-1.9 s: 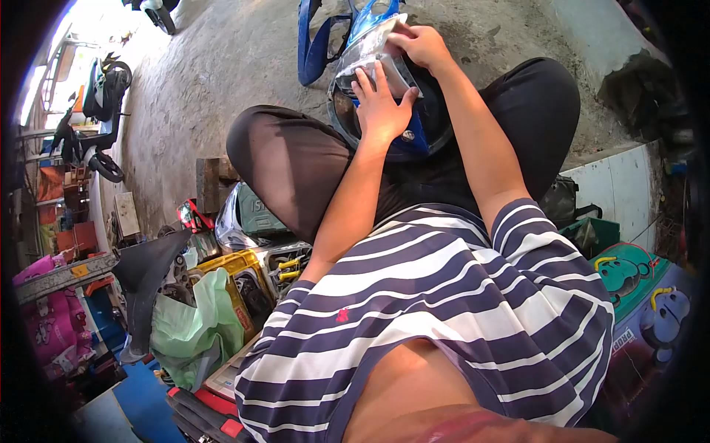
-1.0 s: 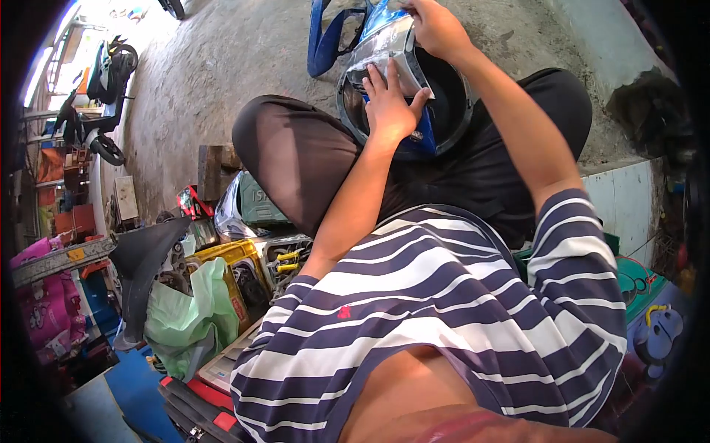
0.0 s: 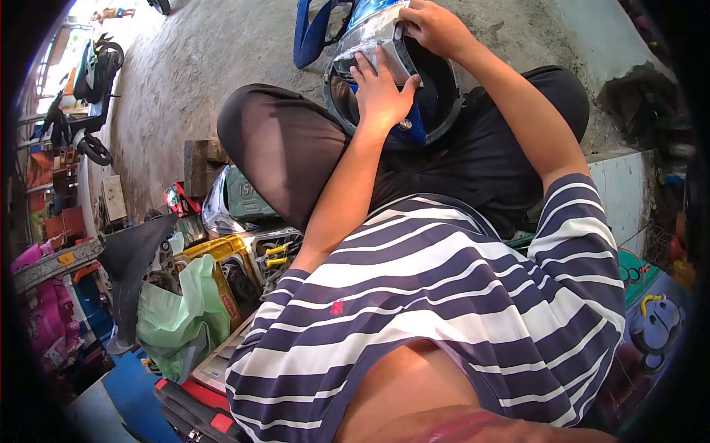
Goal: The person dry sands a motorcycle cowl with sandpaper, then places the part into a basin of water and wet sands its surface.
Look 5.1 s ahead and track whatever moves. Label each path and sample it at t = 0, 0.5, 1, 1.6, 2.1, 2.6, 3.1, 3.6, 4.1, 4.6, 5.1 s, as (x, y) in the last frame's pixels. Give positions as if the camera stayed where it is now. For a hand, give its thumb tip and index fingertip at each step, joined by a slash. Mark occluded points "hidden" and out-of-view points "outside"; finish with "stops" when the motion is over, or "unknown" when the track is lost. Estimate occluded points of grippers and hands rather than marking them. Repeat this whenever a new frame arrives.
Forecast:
right hand: (404, 26)/(400, 19) (404, 37)/(398, 32) (416, 26)/(404, 18) (417, 26)/(406, 24) (412, 37)/(400, 35) (423, 23)/(406, 15) (416, 37)/(402, 33) (418, 25)/(408, 15) (416, 34)/(408, 30) (418, 24)/(414, 21) (411, 36)/(405, 32)

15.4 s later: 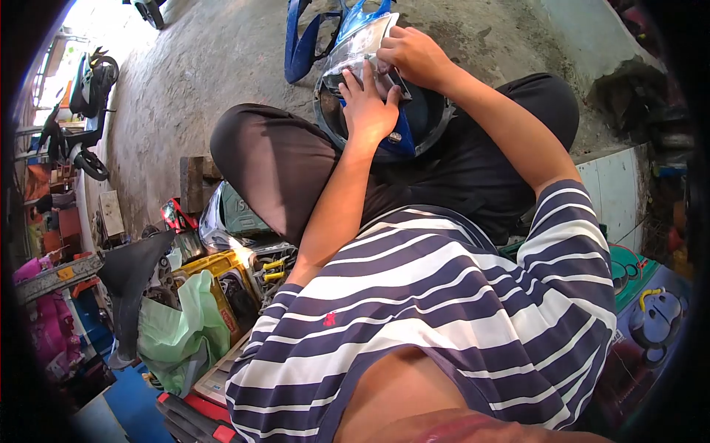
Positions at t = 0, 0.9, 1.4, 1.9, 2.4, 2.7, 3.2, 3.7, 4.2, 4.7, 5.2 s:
blue motorcycle cowl with clear lens: (362, 60) (361, 61) (361, 62) (360, 61) (360, 61) (360, 60) (361, 62) (366, 54) (371, 50) stops
reddish-brown sandpaper piece: (385, 65) (386, 58) (384, 55) (382, 59) (387, 45) (387, 45) (380, 15) (397, 33) (396, 41) (392, 59) (395, 51)
right hand: (393, 57)/(389, 57) (393, 56)/(388, 54) (395, 54)/(388, 50) (393, 58)/(382, 53) (397, 49)/(388, 45) (398, 48)/(389, 41) (399, 15)/(385, 11) (405, 27)/(391, 22) (410, 41)/(394, 25) (410, 59)/(394, 49) (404, 54)/(392, 38)

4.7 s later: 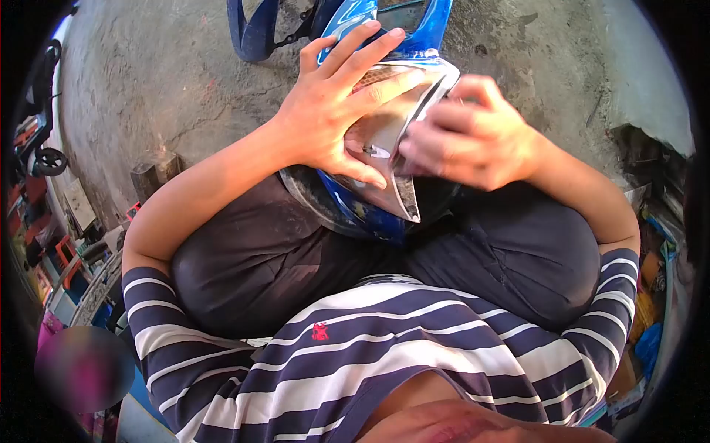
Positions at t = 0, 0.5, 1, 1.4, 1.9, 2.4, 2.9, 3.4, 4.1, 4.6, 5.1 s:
reddish-brown sandpaper piece: (415, 162) (424, 152) (429, 130) (441, 110) (428, 126) (429, 141) (420, 145) (434, 133) (434, 139) (450, 111) (447, 102)
right hand: (444, 163)/(424, 148) (437, 148)/(428, 133) (446, 136)/(435, 110) (458, 121)/(439, 92) (447, 129)/(438, 112) (442, 132)/(437, 123) (442, 150)/(424, 141) (437, 137)/(436, 119) (447, 138)/(445, 124) (452, 105)/(452, 86) (452, 99)/(450, 80)

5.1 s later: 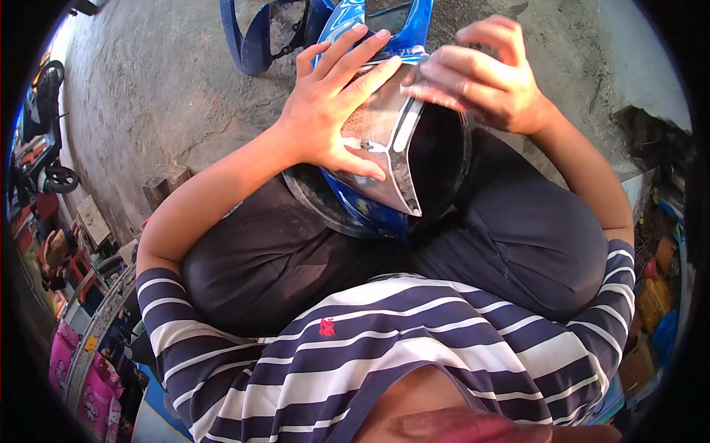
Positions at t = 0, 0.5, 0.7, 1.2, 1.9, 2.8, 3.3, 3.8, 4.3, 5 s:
blue motorcycle cowl with clear lens: (375, 119) (374, 120) (375, 118) (375, 119) (374, 119) (375, 119) (374, 121) (357, 133) (357, 144) (364, 149)
reddish-brown sandpaper piece: (430, 95) (427, 119) (424, 152) (425, 151) (427, 125) (428, 118) (419, 143) (616, 247) (562, 153) (549, 145)
right hand: (437, 92)/(429, 73) (438, 117)/(422, 97) (435, 145)/(420, 135) (436, 146)/(425, 134) (435, 133)/(424, 119) (441, 121)/(423, 104) (448, 141)/(422, 128) (619, 248)/(622, 246) (565, 153)/(566, 124) (548, 151)/(546, 125)

